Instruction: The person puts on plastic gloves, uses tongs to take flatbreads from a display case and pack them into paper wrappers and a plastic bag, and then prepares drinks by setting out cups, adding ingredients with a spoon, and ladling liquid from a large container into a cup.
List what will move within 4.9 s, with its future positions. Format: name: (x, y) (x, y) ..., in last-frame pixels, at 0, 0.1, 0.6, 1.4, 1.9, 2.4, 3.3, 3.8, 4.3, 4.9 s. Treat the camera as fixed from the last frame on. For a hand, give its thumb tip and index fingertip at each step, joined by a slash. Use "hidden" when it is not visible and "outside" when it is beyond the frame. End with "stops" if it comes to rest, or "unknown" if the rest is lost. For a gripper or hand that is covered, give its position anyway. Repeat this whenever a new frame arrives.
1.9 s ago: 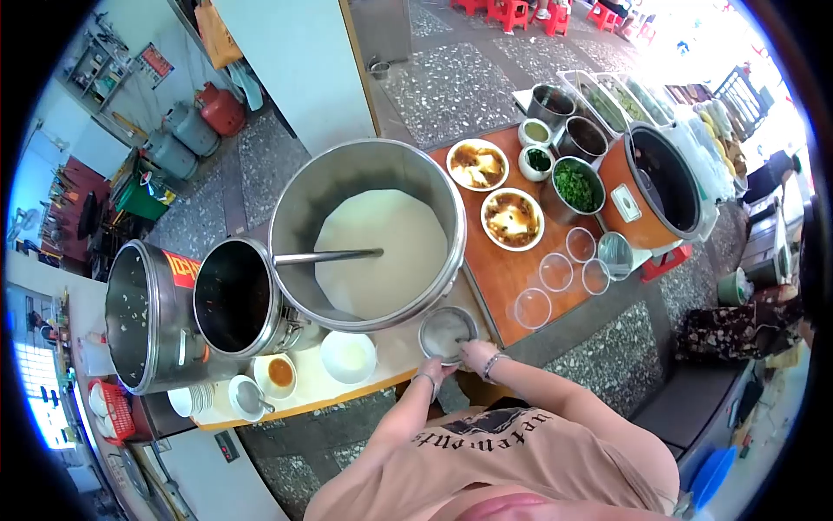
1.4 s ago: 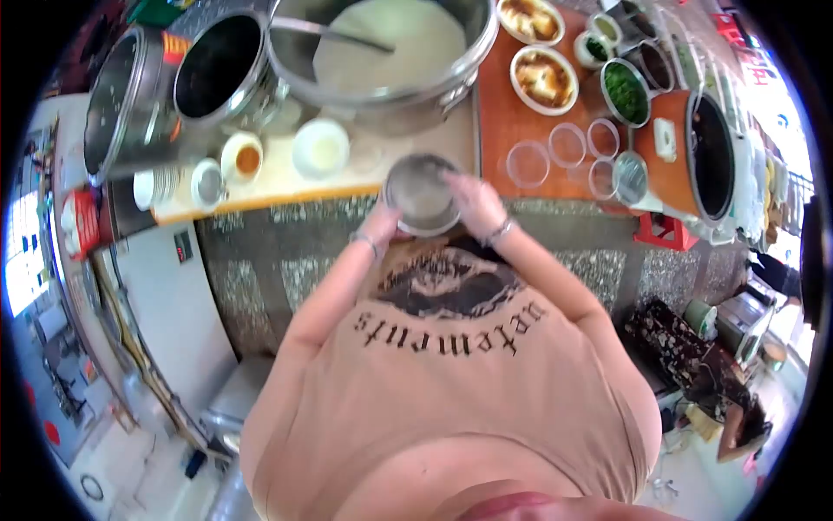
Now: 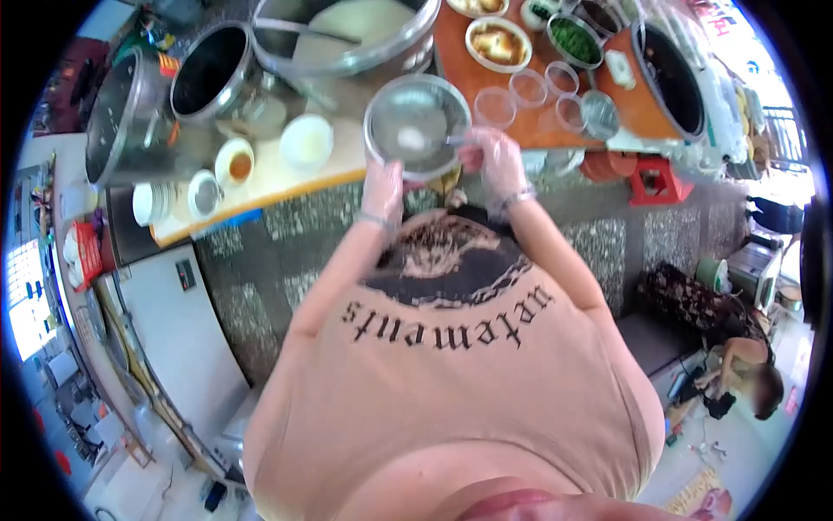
small steel bowl of sugar: (416, 126) (426, 122) (453, 100) (432, 110) (452, 101) (460, 95) (472, 71) (496, 75) (514, 59) (532, 46)
metal spoon: (436, 139) (448, 134) (494, 110) (524, 102) (478, 105) (471, 111) (561, 81) (500, 89) (542, 70) (591, 80)
left hand: (400, 164)/(387, 134) (407, 160)/(391, 130) (430, 136)/(420, 112) (417, 144)/(402, 129) (432, 135)/(413, 110) (440, 129)/(422, 103) (453, 103)/(436, 84) (468, 104)/(438, 75) (489, 85)/(477, 61) (510, 66)/(504, 55)
right hand: (483, 132)/(464, 138) (495, 128)/(475, 134) (541, 110)/(524, 112) (548, 110)/(537, 108) (509, 112)/(497, 112) (509, 104)/(493, 109) (579, 96)/(573, 92) (523, 90)/(512, 90) (586, 80)/(570, 78) (602, 92)/(600, 86)

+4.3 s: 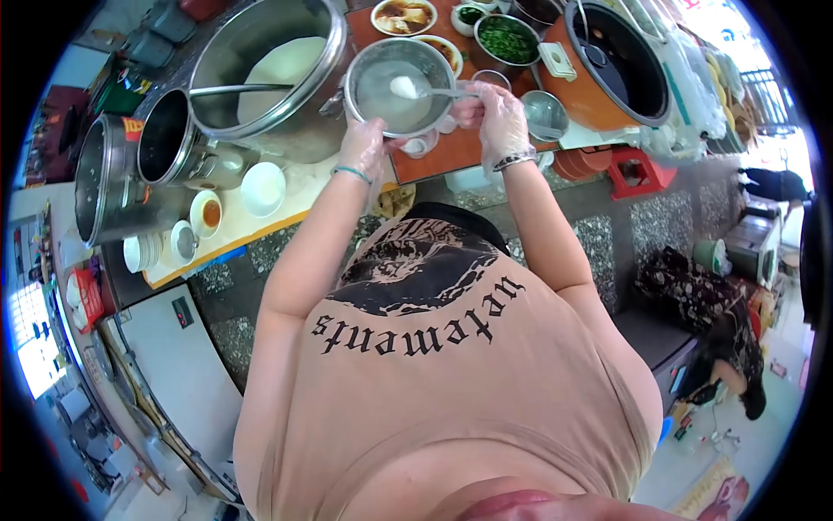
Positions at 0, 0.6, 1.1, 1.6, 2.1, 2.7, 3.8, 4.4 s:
small steel bowl of sugar: (400, 87) (425, 65) (440, 73) (449, 79) (447, 75) (478, 84) (362, 100) (344, 184)
metal spoon: (431, 91) (510, 83) (449, 63) (457, 98) (475, 89) (512, 93) (520, 123) (403, 114)
left hand: (381, 120)/(372, 97) (408, 93)/(406, 81) (418, 102)/(393, 70) (419, 104)/(389, 65) (427, 106)/(408, 77) (453, 107)/(440, 78) (348, 140)/(345, 126) (336, 206)/(338, 201)
right hand: (484, 88)/(467, 90) (524, 93)/(523, 87) (479, 87)/(470, 72) (483, 96)/(476, 96) (523, 91)/(509, 92) (554, 100)/(540, 96) (534, 138)/(534, 131) (449, 128)/(438, 123)

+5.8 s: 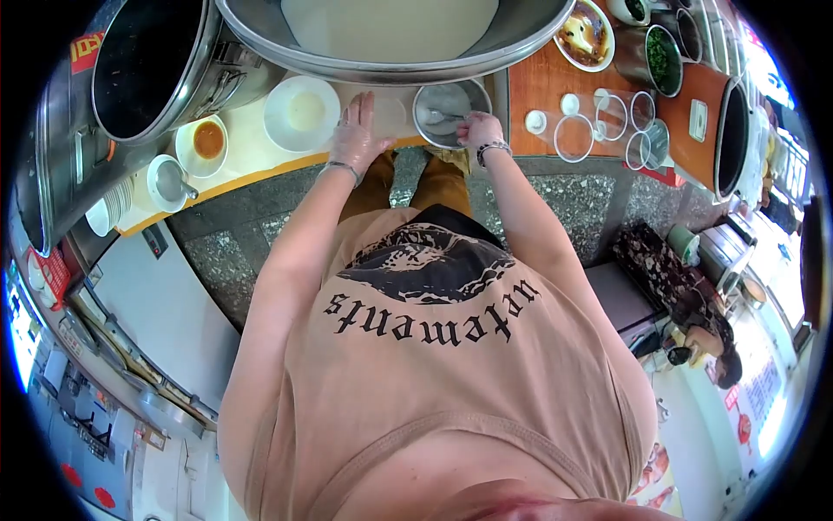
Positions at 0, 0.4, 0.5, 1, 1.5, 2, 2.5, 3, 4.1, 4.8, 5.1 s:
metal spoon: (446, 117) (441, 111) (448, 111) (454, 105) (468, 115) (438, 112) (428, 113) (460, 98) hidden (435, 113) (435, 113)
clear plastic cup: (388, 117) (389, 116) (386, 117) (385, 122) (381, 112) (377, 111) (379, 115) (379, 130) (220, 234) (191, 221) (204, 182)
long steel ladle: outside outside outside outside outside outside outside outside outside (473, 6) (512, 30)
left hand: (389, 138)/(369, 92) (395, 137)/(377, 95) (394, 140)/(374, 98) (398, 143)/(376, 98) (388, 133)/(353, 93) (390, 134)/(351, 90) (389, 135)/(356, 94) (394, 156)/(354, 111) (294, 245)/(191, 196) (246, 263)/(133, 170) (248, 232)/(132, 111)
right hand: (469, 116)/(465, 115) (472, 113)/(468, 113) (484, 120)/(477, 116) (487, 123)/(476, 117) (480, 122)/(476, 118) (458, 120)/(452, 116) (466, 136)/(459, 126) (475, 124)/(476, 106) outside (522, 57)/(523, 55) (596, 106)/(585, 104)

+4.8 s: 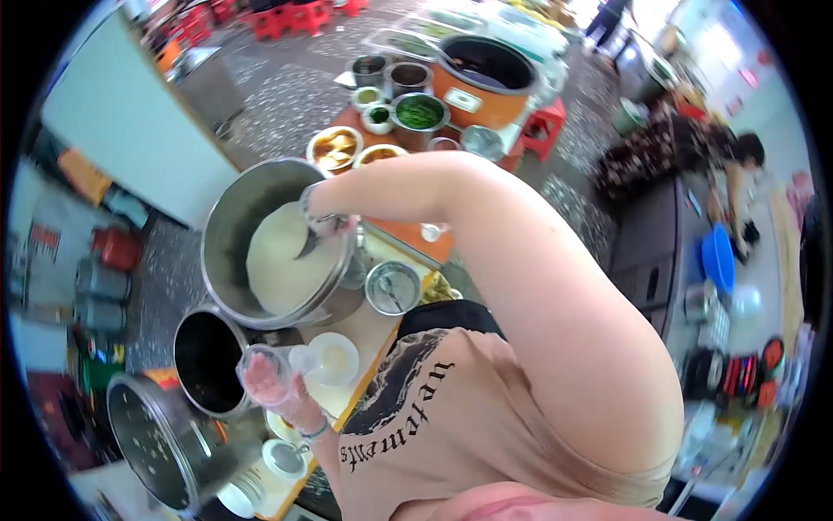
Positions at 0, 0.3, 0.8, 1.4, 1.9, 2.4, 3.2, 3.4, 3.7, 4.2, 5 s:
clear plastic cup: (273, 371) (268, 345) (246, 383) (217, 366) (214, 287) (234, 260) stops
long steel ladle: (314, 240) (321, 236) (295, 254) (286, 250) (300, 223) (309, 192) (302, 186) stops
left hand: (299, 372)/(243, 367) (285, 347)/(234, 337) (268, 377)/(221, 388) (242, 361)/(191, 371) (231, 279)/(191, 289) (253, 255)/(215, 259) stops
right hand: (338, 237)/(340, 235) (359, 218)/(363, 220) (296, 253)/(310, 257) (321, 245)/(338, 246) (357, 232)/(370, 238) (374, 206)/(388, 212) (383, 208)/(390, 206) (385, 210)/(399, 209) (385, 213)/(400, 212) (391, 219)/(403, 212) (396, 220)/(403, 211)

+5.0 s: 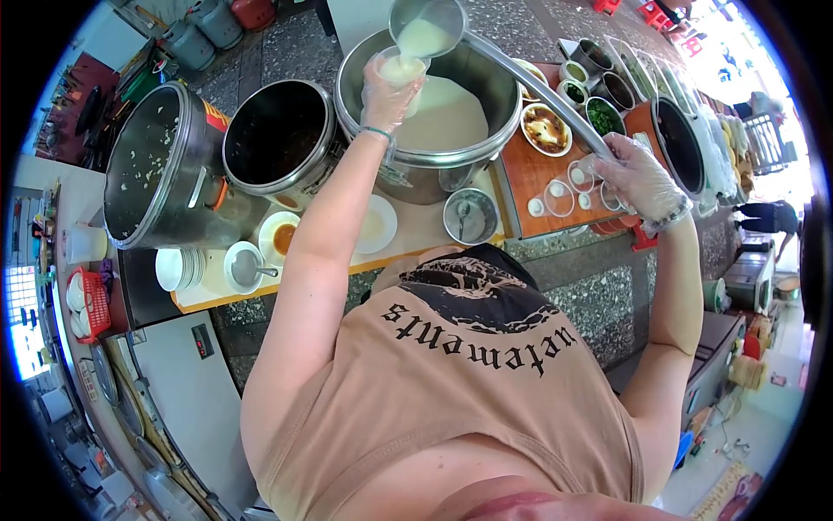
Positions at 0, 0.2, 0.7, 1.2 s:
clear plastic cup: (402, 74) (402, 74) (411, 73) (446, 114)
long steel ladle: (517, 72) (518, 69) (535, 68) (498, 119)
left hand: (423, 81)/(381, 58) (424, 81)/(382, 58) (433, 81)/(389, 59) (468, 139)/(423, 89)
right hand: (594, 166)/(598, 166) (595, 160)/(599, 159) (608, 145)/(606, 152) (508, 135)/(514, 144)

